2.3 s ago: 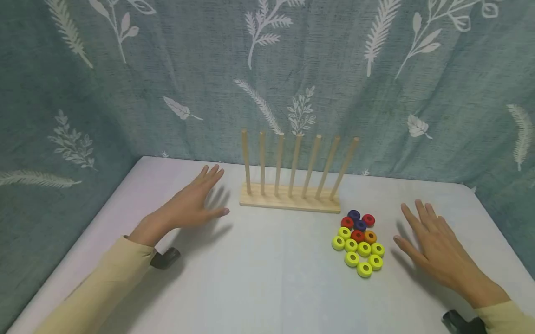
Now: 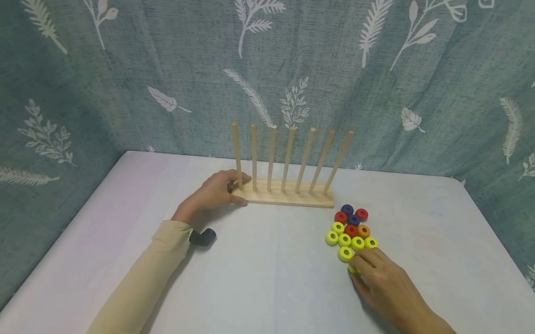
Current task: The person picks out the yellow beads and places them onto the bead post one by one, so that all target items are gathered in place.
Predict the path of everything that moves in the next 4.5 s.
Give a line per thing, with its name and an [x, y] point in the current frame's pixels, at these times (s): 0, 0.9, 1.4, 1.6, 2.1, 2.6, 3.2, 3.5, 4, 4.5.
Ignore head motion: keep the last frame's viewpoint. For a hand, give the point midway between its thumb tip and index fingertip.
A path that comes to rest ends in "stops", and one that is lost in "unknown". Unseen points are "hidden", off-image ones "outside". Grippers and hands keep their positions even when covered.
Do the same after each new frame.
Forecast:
yellow bead: [354, 269] [355, 269] [356, 257] [354, 253] [345, 241] [333, 229] [328, 199] [322, 182] [307, 161] [296, 145]
right hand: [342, 271] [342, 271] [343, 259] [338, 252] [329, 243] [318, 228] [315, 202] [310, 186] [296, 165] [284, 145]

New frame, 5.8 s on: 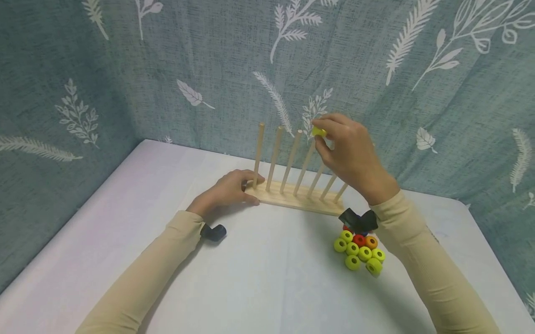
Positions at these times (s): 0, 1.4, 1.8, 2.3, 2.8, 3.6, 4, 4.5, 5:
yellow bead: [318, 132] [296, 193] stops
yellow bead: [374, 267] [374, 267] [374, 267] [374, 267] [376, 264] [375, 277] [378, 284] [377, 282] [379, 258]
right hand: [307, 132] [317, 139] [346, 171] [364, 227] [366, 265] [358, 280] [360, 289] [361, 285] [366, 260]

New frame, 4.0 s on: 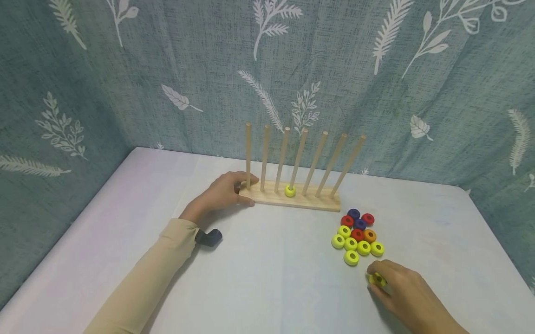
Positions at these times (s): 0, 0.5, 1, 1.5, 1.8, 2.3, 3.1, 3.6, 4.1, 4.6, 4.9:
yellow bead: [376, 279] [376, 277] [375, 253] [369, 229] [361, 218] [345, 199] [328, 168] [321, 147] [315, 131] [308, 128] [305, 129]
right hand: [358, 285] [359, 281] [362, 256] [352, 232] [348, 219] [332, 201] [316, 170] [311, 146] [303, 130] [296, 128] [293, 131]

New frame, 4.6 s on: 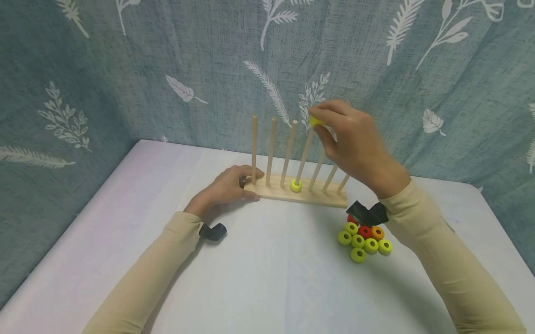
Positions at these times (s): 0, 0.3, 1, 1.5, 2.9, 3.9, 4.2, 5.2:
yellow bead: [316, 122] [313, 123] [313, 124] [297, 182] stops
yellow bead: [358, 255] [358, 255] [358, 255] [358, 255] [357, 256] [356, 261] [356, 260] [343, 228]
right hand: [304, 121] [301, 124] [302, 128] [305, 127] [339, 254] [343, 264] [342, 263] [334, 223]

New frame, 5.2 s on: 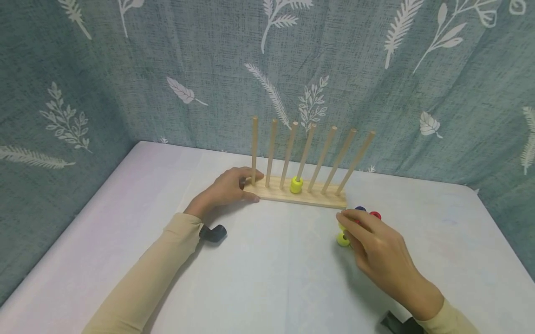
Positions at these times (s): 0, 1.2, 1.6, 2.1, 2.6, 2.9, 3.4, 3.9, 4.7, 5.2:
yellow bead: [344, 228] [325, 159] [319, 144] [315, 125] [312, 125] [298, 177] stops
right hand: [334, 223] [316, 157] [310, 141] [305, 121] [302, 123] [304, 123] [337, 177] [331, 231] [336, 244] [337, 246]

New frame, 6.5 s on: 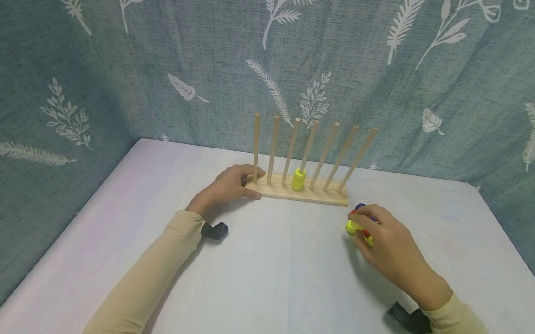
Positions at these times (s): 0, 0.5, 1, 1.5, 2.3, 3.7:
yellow bead: [357, 225] [352, 209] [337, 192] [329, 170] [319, 137] [301, 168]
right hand: [346, 226] [340, 210] [328, 191] [319, 170] [310, 135] [306, 117]

